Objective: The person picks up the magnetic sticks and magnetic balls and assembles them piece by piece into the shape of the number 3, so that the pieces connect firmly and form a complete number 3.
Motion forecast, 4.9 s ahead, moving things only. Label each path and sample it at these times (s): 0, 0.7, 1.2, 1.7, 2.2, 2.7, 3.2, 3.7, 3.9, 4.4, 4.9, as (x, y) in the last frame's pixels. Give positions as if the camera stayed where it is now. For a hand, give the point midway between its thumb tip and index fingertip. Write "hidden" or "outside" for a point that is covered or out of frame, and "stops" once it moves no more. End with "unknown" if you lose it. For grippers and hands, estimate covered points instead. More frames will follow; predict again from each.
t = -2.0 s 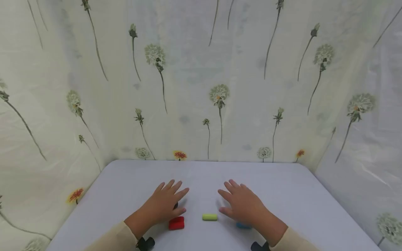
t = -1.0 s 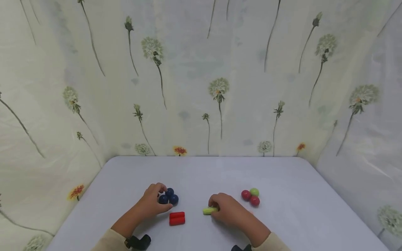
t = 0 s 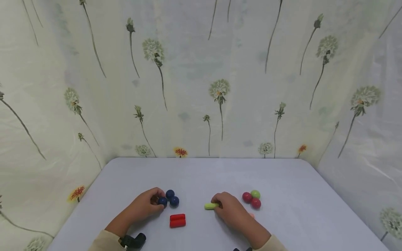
dark blue magnetic ball: (163, 202) (163, 197) (166, 195) (174, 195) (185, 192) (194, 195) (200, 198) (200, 201) stops
left hand: (174, 200) (174, 194) (178, 192) (185, 191) (195, 189) (204, 193) (209, 196) (211, 200) stops
right hand: (220, 204) (220, 204) (220, 204) (221, 204) (221, 204) (220, 203) (220, 202) (220, 202) (220, 202) (221, 198) (228, 190)

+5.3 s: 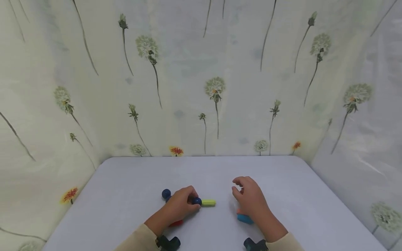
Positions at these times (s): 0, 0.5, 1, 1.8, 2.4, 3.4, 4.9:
red magnetic ball: (252, 201) (252, 201) (252, 201) (247, 203) (239, 205) (223, 201) (220, 201)
pink magnetic stick: (246, 213) (246, 213) (246, 213) (246, 213) (246, 213) hidden (233, 211)
right hand: (239, 183) (252, 189) (255, 196) (251, 200) (244, 200) (229, 197) (236, 206)

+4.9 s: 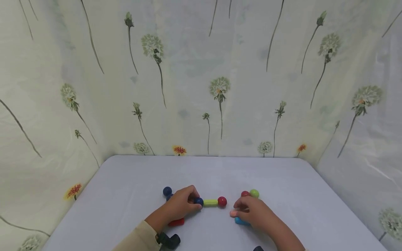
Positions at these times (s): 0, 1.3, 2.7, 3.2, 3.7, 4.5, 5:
pink magnetic stick: (236, 214) (237, 213) (231, 195) (225, 190) (221, 188) (219, 189) (222, 188)
right hand: (239, 208) (246, 211) (240, 194) (235, 189) (230, 188) stops

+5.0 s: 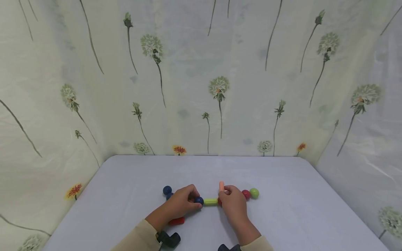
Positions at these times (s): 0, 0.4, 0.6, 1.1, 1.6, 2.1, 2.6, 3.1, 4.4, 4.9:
right hand: (229, 187) (230, 188) (229, 188) (229, 188) (229, 188) (230, 188) (232, 186) (241, 182) (262, 188) (261, 189)

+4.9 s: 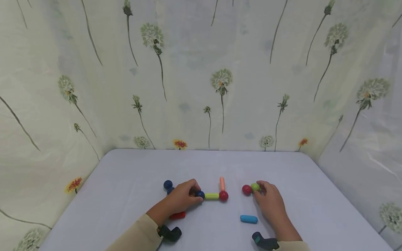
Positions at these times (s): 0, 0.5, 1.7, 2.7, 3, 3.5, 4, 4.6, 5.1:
light green magnetic ball: (255, 188) (256, 188) (258, 183) (246, 177) (242, 178) (236, 174) (229, 171) (221, 173) (221, 177)
right hand: (262, 185) (262, 184) (265, 179) (250, 173) (246, 173) (241, 169) (235, 167) (227, 169) (227, 171)

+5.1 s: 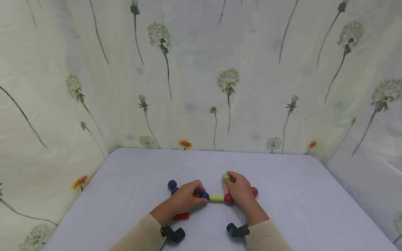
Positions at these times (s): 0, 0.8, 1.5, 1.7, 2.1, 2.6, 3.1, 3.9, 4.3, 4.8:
light blue magnetic stick: (254, 225) (254, 225) (254, 225) (254, 225) (254, 225) (254, 225) (253, 233) (257, 230) (255, 219) (249, 211)
right hand: (233, 173) (236, 174) (236, 170) (239, 175) (245, 188) (251, 208) (256, 220) (260, 225) (257, 215) (253, 208)

